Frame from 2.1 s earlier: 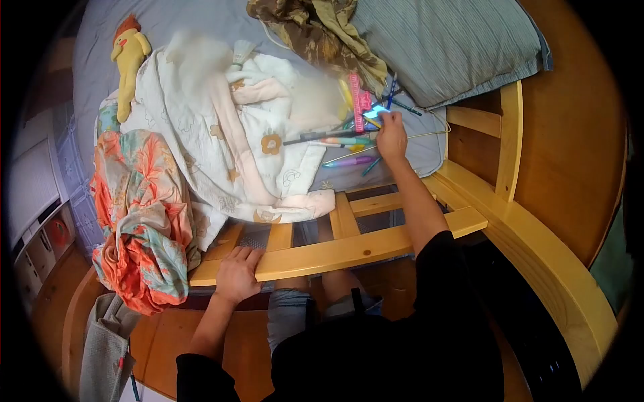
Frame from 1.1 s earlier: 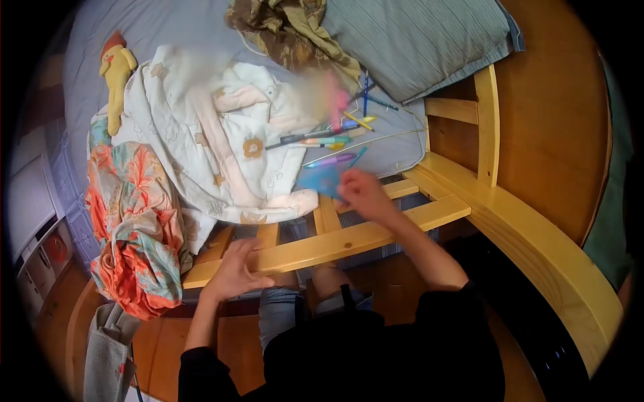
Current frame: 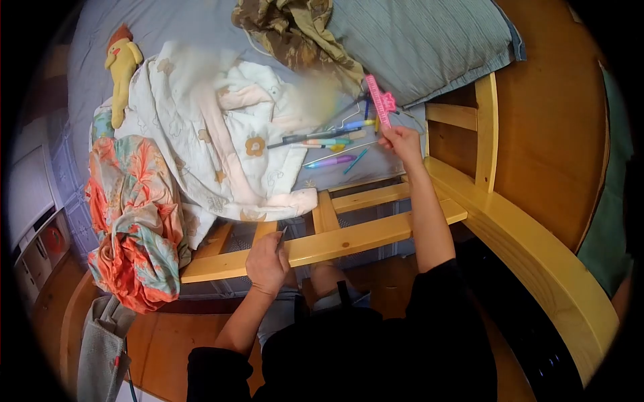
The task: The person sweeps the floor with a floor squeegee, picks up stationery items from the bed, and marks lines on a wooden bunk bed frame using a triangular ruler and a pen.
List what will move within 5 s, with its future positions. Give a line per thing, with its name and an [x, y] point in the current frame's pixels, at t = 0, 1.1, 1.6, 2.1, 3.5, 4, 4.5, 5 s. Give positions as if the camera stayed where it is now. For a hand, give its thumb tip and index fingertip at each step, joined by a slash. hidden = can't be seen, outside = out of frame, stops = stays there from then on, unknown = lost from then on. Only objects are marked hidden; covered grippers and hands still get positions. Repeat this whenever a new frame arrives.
blue triangular ruler: [282, 237] [225, 223] [200, 253] [184, 255] [176, 275] [176, 271] [188, 254] [235, 253]
pink straight ruler: [379, 104] [256, 237] [246, 272] [218, 278] [212, 290] [211, 289] [213, 283] [245, 283]
left hand: [278, 242]/[279, 233] [250, 227]/[250, 222] [206, 252]/[212, 245] [190, 253]/[198, 244] [182, 278]/[187, 261] [180, 274]/[188, 259] [208, 263]/[216, 260] [248, 268]/[246, 259]
right hand: [382, 123]/[381, 133] [267, 243]/[267, 232] [263, 267]/[262, 261] [235, 273]/[236, 267] [231, 288]/[233, 274] [230, 287]/[230, 273] [237, 277]/[247, 260] [337, 148]/[335, 147]

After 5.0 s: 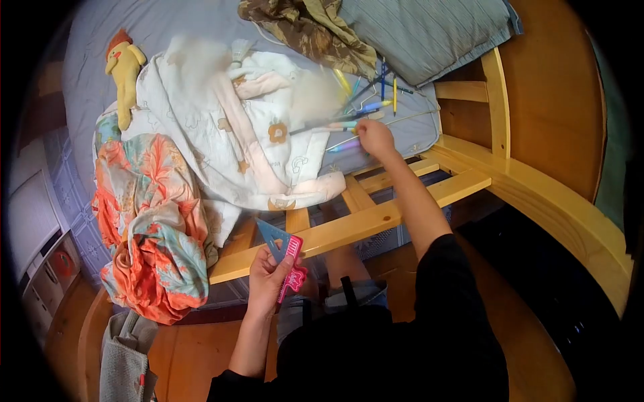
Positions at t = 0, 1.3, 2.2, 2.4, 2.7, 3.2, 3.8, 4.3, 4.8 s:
blue triangular ruler: [275, 239] [301, 315] [361, 352] [389, 383] [417, 388] [395, 236] hidden [588, 333] [572, 315]
pink straight ruler: [291, 268] [300, 356] [341, 376] [371, 401] outside [388, 244] [592, 350] [573, 337] [548, 328]
purple and blue marker pen: [345, 146] [353, 257] [403, 358] [449, 357] [460, 365] [518, 375] [555, 374] [574, 334] [537, 321]
small blue pen cap: [333, 149] [349, 255] [376, 346] [406, 374] [429, 380] hidden hidden hidden hidden
left hand: [290, 253]/[287, 245] [293, 308]/[314, 325] [365, 352]/[376, 337] [396, 386]/[408, 366] [422, 389]/[431, 375] [421, 205]/[421, 190] unknown
right hand: [360, 128]/[358, 127] [351, 265]/[347, 264] [405, 348]/[386, 350] [474, 346]/[470, 337] [471, 367]/[483, 343] [512, 386]/[520, 368] [560, 376]/[565, 361] [582, 328]/[585, 321] [549, 313]/[551, 303]

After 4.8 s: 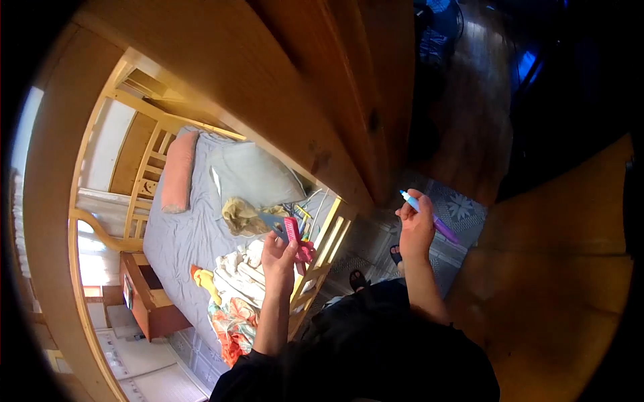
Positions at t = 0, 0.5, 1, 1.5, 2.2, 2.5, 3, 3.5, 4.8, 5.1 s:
blue triangular ruler: [275, 224] [284, 231] [198, 181] [237, 172] [247, 400] outside [275, 398] [320, 319] [351, 196] [349, 194]
pink straight ruler: [297, 243] [303, 256] [242, 191] [267, 173] [260, 398] outside outside [328, 333] [347, 207] [344, 206]
purple and blue marker pen: [431, 217] [432, 274] [410, 234] [369, 135] [227, 386] outside [269, 387] [406, 302] [383, 204] [378, 208]
left hand: [295, 239]/[286, 225] [300, 250]/[293, 233] [240, 182]/[217, 169] [261, 170]/[244, 165] [255, 399]/[247, 394] outside outside/[275, 389] [323, 323]/[323, 314] [350, 201]/[342, 203] [347, 200]/[338, 202]
right hand: [424, 196]/[410, 191] [432, 253]/[422, 244] [408, 211]/[379, 195] [377, 115]/[346, 124] [223, 388]/[210, 381] outside [251, 384]/[241, 377] [384, 295]/[380, 283] [382, 202]/[371, 199] [373, 207]/[366, 197]

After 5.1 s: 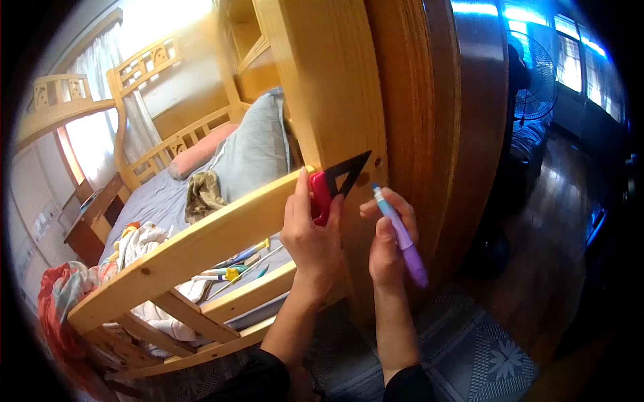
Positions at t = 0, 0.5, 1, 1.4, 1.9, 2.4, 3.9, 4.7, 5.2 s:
blue triangular ruler: [345, 174] [344, 171] [343, 175] [343, 169] [345, 164] [343, 165] [343, 162] [340, 161] [336, 162]
pink straight ruler: [319, 197] [318, 196] [318, 204] [321, 196] [320, 193] [320, 191] [314, 184] [312, 182] [314, 189]
purple and blue marker pen: [401, 236] [367, 245] [358, 248] [355, 246] [357, 244] [360, 240] [358, 235] [353, 235] [388, 221]
left hand: [335, 196]/[308, 167] [332, 193]/[310, 184] [323, 211]/[305, 187] [326, 207]/[311, 184] [332, 196]/[313, 174] [331, 192]/[321, 184] [334, 183]/[322, 176] [333, 180]/[325, 173] [331, 183]/[319, 175]
right hand: [390, 220]/[381, 190] [353, 223]/[361, 192] [343, 229]/[353, 198] [340, 227]/[353, 195] [345, 220]/[357, 193] [347, 216]/[357, 189] [347, 212]/[358, 182] [337, 217]/[359, 185] [363, 207]/[369, 172]

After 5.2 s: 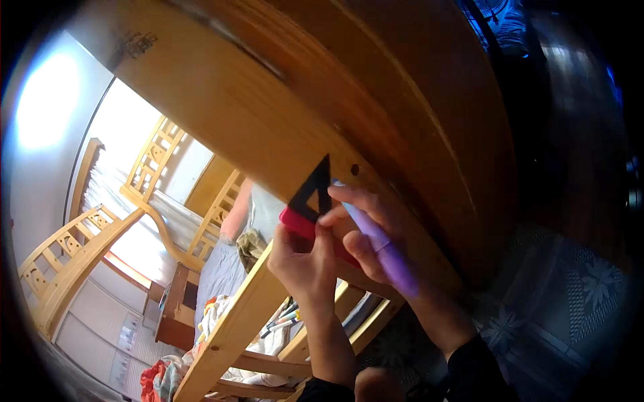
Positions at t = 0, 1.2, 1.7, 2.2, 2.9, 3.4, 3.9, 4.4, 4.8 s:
blue triangular ruler: [314, 193] [316, 178] [306, 200] [310, 197] [308, 197] [317, 193] [363, 266] [392, 297] [386, 305]
pink straight ruler: [307, 229] [314, 233] [313, 233] [314, 233] [313, 232] [315, 233] [350, 296] [376, 323] [372, 333]
purple and blue marker pen: [376, 239] [358, 199] [366, 186] [370, 186] [365, 201] [403, 210] [481, 278] [512, 308] [511, 338]
left hand: [319, 216]/[306, 213] [322, 216]/[310, 212] [321, 217]/[310, 218] [323, 218]/[311, 216] [322, 218]/[310, 216] [322, 218]/[310, 219] [363, 287]/[346, 284] [390, 313]/[374, 313] [385, 321]/[370, 324]
right hand: [339, 240]/[333, 197] [313, 199]/[312, 188] [315, 184]/[318, 179] [320, 177]/[324, 170] [316, 187]/[321, 179] [358, 180]/[361, 165] [464, 261]/[466, 232] [512, 296]/[507, 248] [511, 329]/[511, 269]

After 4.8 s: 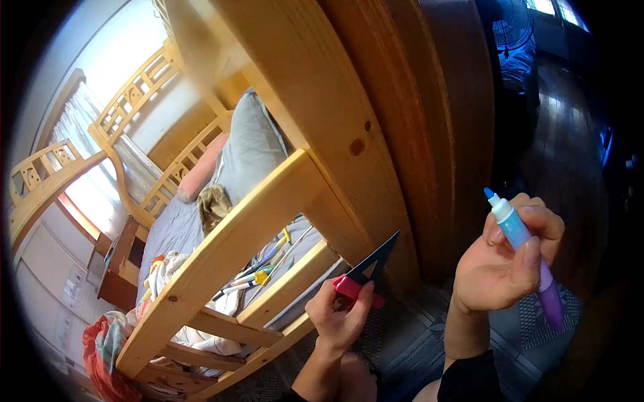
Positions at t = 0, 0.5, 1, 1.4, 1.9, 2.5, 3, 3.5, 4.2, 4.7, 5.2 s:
blue triangular ruler: [372, 263] [326, 149] [323, 135] [325, 137] [334, 191] [439, 327] [433, 345] [384, 369] [309, 366] [307, 370] [305, 374]
pink straight ruler: [355, 291] [321, 190] [316, 177] [319, 179] [328, 231] [406, 332] [397, 342] [354, 363] [289, 371] [288, 374] [286, 378]
purple and blue marker pen: [526, 257] [475, 212] [429, 195] [431, 196] [424, 199] [415, 249] [409, 262] [351, 301] [286, 332] [268, 350] [287, 340]
left hand: [371, 280]/[354, 281] [325, 171]/[313, 164] [321, 159]/[310, 152] [324, 160]/[312, 152] [338, 213]/[321, 196] [416, 340]/[422, 322] [410, 353]/[410, 336] [365, 375]/[364, 362] [299, 371]/[294, 365] [278, 375]/[273, 368] [299, 374]/[295, 364]
right hand: [528, 246]/[520, 202] [458, 200]/[441, 179] [415, 188]/[399, 178] [417, 190]/[401, 180] [404, 192]/[405, 177] [389, 259]/[405, 239] [376, 270]/[398, 249] [354, 324]/[318, 308] [242, 248]/[240, 246] [234, 251]/[231, 251] [252, 259]/[249, 253]

